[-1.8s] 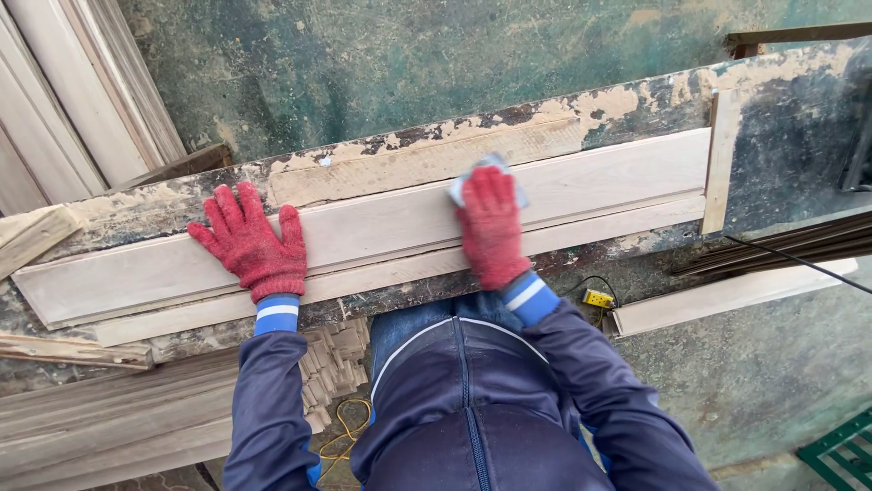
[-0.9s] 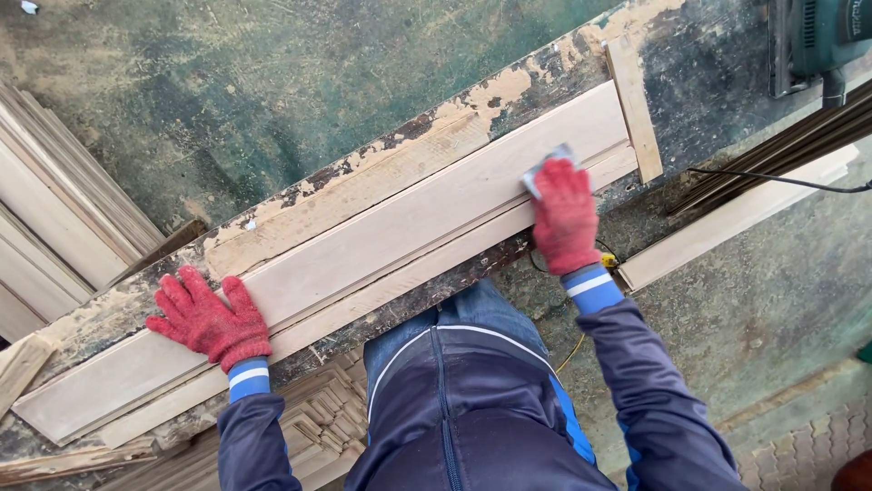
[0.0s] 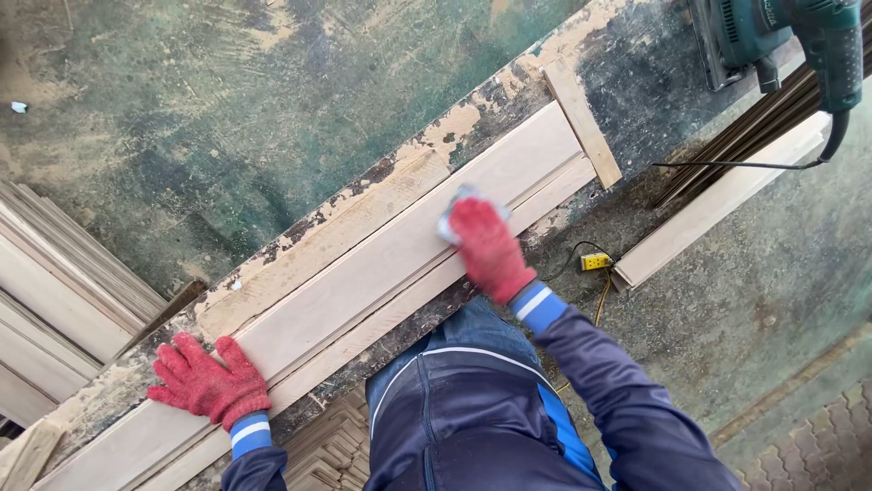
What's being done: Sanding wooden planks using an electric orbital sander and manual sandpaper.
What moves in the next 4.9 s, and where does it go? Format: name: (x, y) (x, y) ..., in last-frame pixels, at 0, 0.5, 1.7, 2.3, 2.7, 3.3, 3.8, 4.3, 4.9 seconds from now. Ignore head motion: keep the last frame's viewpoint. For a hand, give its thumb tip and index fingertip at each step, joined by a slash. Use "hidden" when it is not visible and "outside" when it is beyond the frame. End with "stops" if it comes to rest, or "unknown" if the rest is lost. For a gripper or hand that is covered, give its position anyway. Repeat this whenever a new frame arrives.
blue-grey sandpaper piece: (467, 211) (383, 264) (582, 165) (559, 166) (564, 145) (418, 249) (369, 281) (240, 329) (199, 363)
long pale grooved wooden plank: (341, 296) (336, 297) (341, 300) (339, 299) (337, 296) (369, 280) (310, 326) (241, 344) (247, 334)
left hand: (226, 339)/(180, 333) (224, 337)/(178, 332) (220, 339)/(175, 333) (226, 339)/(182, 334) (226, 341)/(182, 338) (282, 292)/(234, 284) (95, 419)/(32, 429) (96, 416)/(34, 425) (104, 415)/(43, 424)
right hand: (460, 235)/(447, 213) (391, 288)/(373, 256) (549, 182)/(560, 166) (540, 182)/(543, 166) (540, 160)/(543, 149) (421, 287)/(406, 265) (368, 314)/(356, 284) (243, 362)/(236, 332) (218, 395)/(193, 368)

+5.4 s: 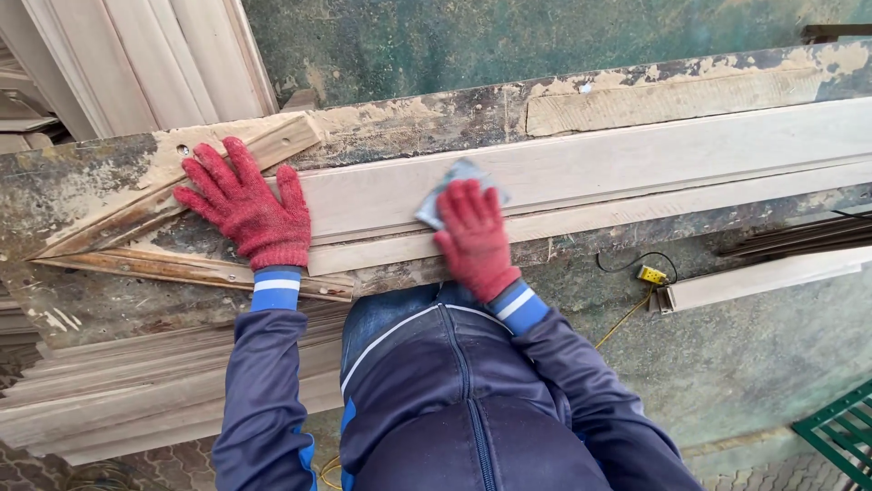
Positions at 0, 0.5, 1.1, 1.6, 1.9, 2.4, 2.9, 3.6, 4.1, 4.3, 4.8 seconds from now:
blue-grey sandpaper piece: (456, 190) (459, 201) (721, 151) (719, 190) (599, 171) (672, 169) (261, 222) (376, 198) (370, 197) (299, 219) (282, 228)
long pale grooved wooden plank: (572, 169) (577, 172) (609, 180) (579, 190) (565, 182) (562, 180) (499, 194) (443, 230) (366, 254) (366, 254) (363, 246)
left hand: (292, 166)/(232, 136) (294, 170)/(234, 139) (311, 177)/(263, 152) (476, 197)/(433, 171) (491, 185)/(451, 160) (322, 248)/(277, 247) (293, 251)/(265, 244) (283, 252)/(280, 245) (236, 336)/(227, 342) (237, 301)/(221, 293) (254, 257)/(244, 252)
right hand: (448, 227)/(453, 188) (445, 242)/(445, 206) (693, 173)/(708, 152) (695, 224)/(687, 200) (597, 211)/(583, 188) (673, 207)/(654, 185) (278, 261)/(264, 242) (381, 236)/(379, 212) (374, 235)/(371, 213) (307, 262)/(306, 238) (291, 266)/(278, 238)

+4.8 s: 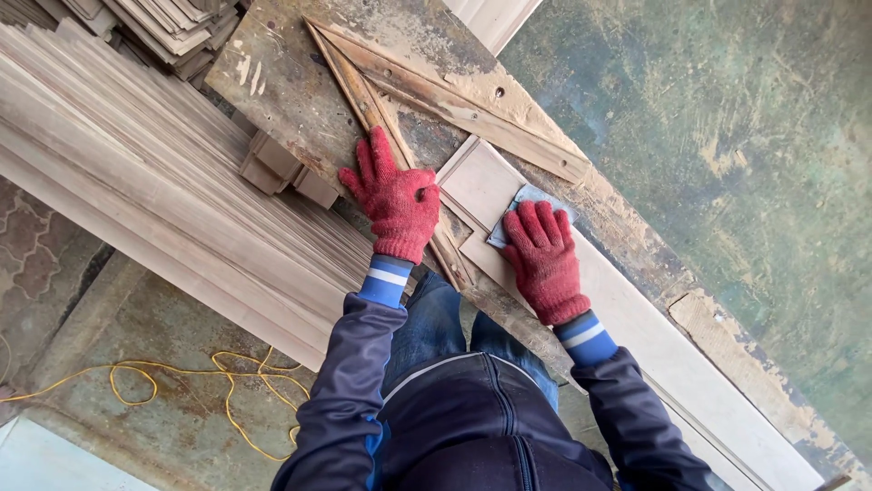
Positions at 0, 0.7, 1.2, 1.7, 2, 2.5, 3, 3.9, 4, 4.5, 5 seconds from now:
blue-grey sandpaper piece: (527, 211) (514, 171) (488, 167) (465, 159) (468, 172) (459, 173) (463, 163) (488, 150) (487, 139) (585, 263) (521, 204)
long pale grooved wooden plank: (629, 314) (625, 313) (623, 309) (624, 307) (622, 292) (623, 290) (628, 298) (622, 309) stops
right hand: (497, 244)/(504, 210) (479, 203)/(488, 168) (459, 207)/(459, 173) (441, 206)/(433, 175) (452, 217)/(440, 190) (451, 221)/(437, 198) (444, 210)/(434, 181) (456, 183)/(454, 157) (457, 177)/(456, 143) (546, 278)/(555, 257) (496, 237)/(490, 215)

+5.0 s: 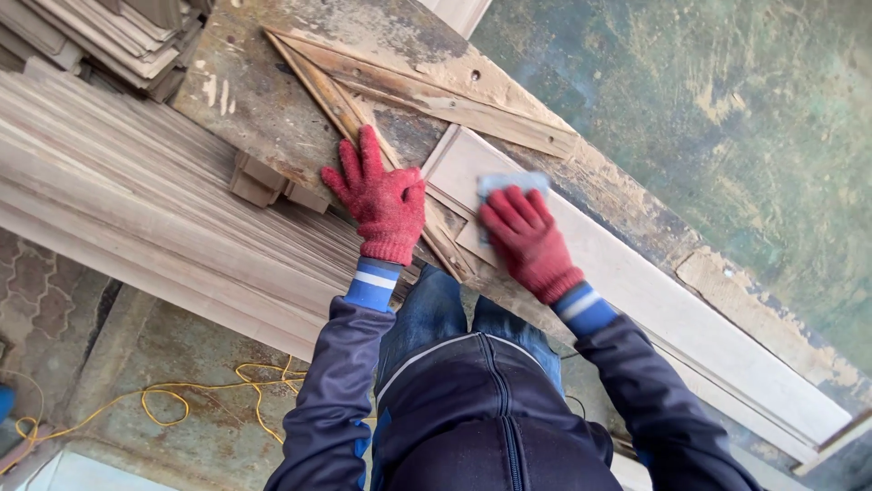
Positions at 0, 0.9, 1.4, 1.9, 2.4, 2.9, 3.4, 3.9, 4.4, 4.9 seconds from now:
blue-grey sandpaper piece: (511, 192) (659, 267) (631, 262) (500, 145) (647, 282) (618, 260) (718, 337) (736, 353) (690, 318) (694, 315)
long pale grooved wooden plank: (624, 286) (651, 296) (625, 288) (657, 296) (649, 304) (668, 315) (667, 316) (653, 311) (645, 309) (645, 306)
left hand: (420, 179)/(418, 171) (419, 177)/(412, 168) (424, 161)/(413, 139) (434, 164)/(425, 138) (441, 168)/(409, 115) (602, 209)/(618, 174) (629, 226)/(641, 188) (630, 223)/(635, 185) (616, 222)/(631, 187) (621, 221)/(635, 186)
right hand: (490, 229)/(481, 206) (617, 287)/(636, 262) (583, 285)/(599, 265) (455, 188)/(466, 156) (600, 295)/(617, 277) (590, 288)/(603, 269) (684, 350)/(694, 335) (700, 361)/(713, 348) (668, 345)/(683, 322) (667, 343)/(682, 325)

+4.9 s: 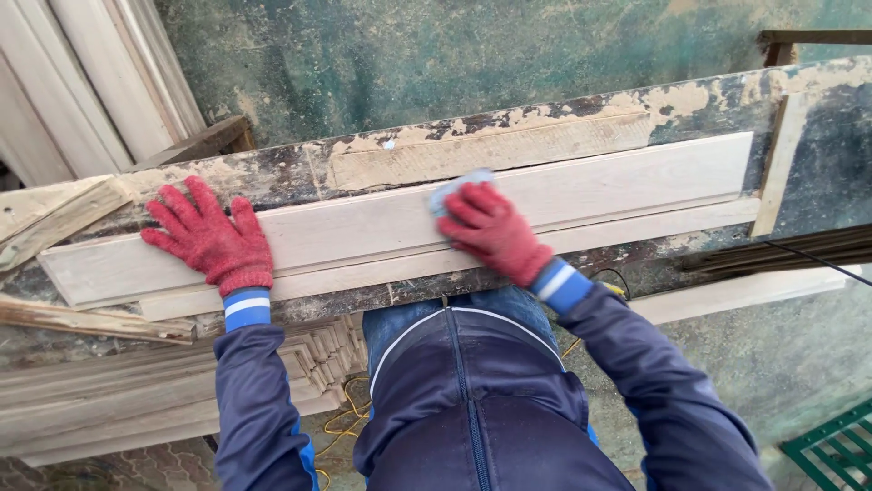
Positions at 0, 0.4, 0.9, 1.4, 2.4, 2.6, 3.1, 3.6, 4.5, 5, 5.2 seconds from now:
blue-grey sandpaper piece: (459, 192) (413, 204) (179, 258) (82, 264) (163, 272) (313, 254) (63, 270) (125, 261) (199, 247) (282, 258) (412, 249)
long pale grooved wooden plank: (420, 220) (340, 231) (278, 248) (216, 256) (227, 268) (231, 268) (215, 259) (200, 267) (195, 273) (287, 271) (281, 274)
left hand: (245, 200)/(195, 175) (215, 206)/(152, 195) (147, 277)/(105, 270) (108, 292)/(65, 288) (121, 293)/(62, 294) (125, 291)/(64, 292) (118, 295)/(59, 294) (94, 299)/(53, 297) (78, 308)/(46, 298) (171, 289)/(128, 301) (230, 275)/(187, 286)
right hand: (457, 243)/(442, 219) (420, 252)/(398, 228) (195, 299)/(187, 279) (106, 302)/(95, 284) (178, 307)/(179, 289) (320, 281)/(308, 269) (80, 301)/(82, 289) (137, 290)/(127, 278) (204, 289)/(208, 266) (308, 299)/(279, 281) (418, 292)/(405, 268)

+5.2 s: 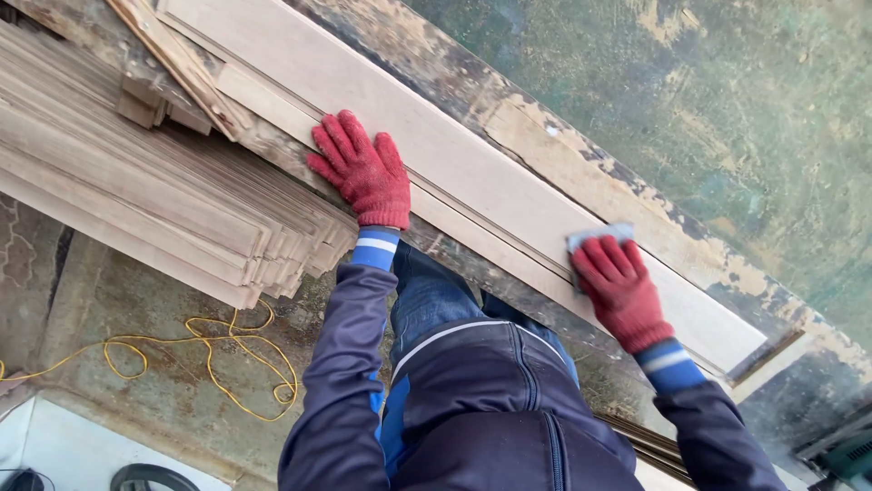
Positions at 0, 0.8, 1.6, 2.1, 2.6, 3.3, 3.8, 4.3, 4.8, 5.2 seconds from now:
blue-grey sandpaper piece: (599, 243) (463, 162) (348, 71) (465, 149) outside (636, 282) (540, 228) (658, 332) (594, 267) (662, 310)
long pale grooved wooden plank: (470, 177) (476, 180) (456, 152) (428, 140) (396, 119) (459, 175) (447, 174) (439, 176) (484, 194) (474, 196)
left hand: (385, 137)/(344, 113) (376, 143)/(348, 118) (375, 147)/(332, 120) (358, 138)/(326, 113) (372, 141)/(334, 113) (436, 166)/(393, 148) (443, 192)/(414, 169) (438, 201)/(410, 176) (435, 202)/(412, 179) (429, 201)/(402, 178)
right hand: (574, 276)/(571, 251) (450, 209)/(443, 184) (351, 127)/(336, 101) (448, 192)/(447, 174) (242, 42)/(205, 10) (608, 305)/(604, 288) (523, 259)/(513, 244) (624, 342)/(621, 330) (574, 307)/(579, 276) (628, 332)/(635, 312)

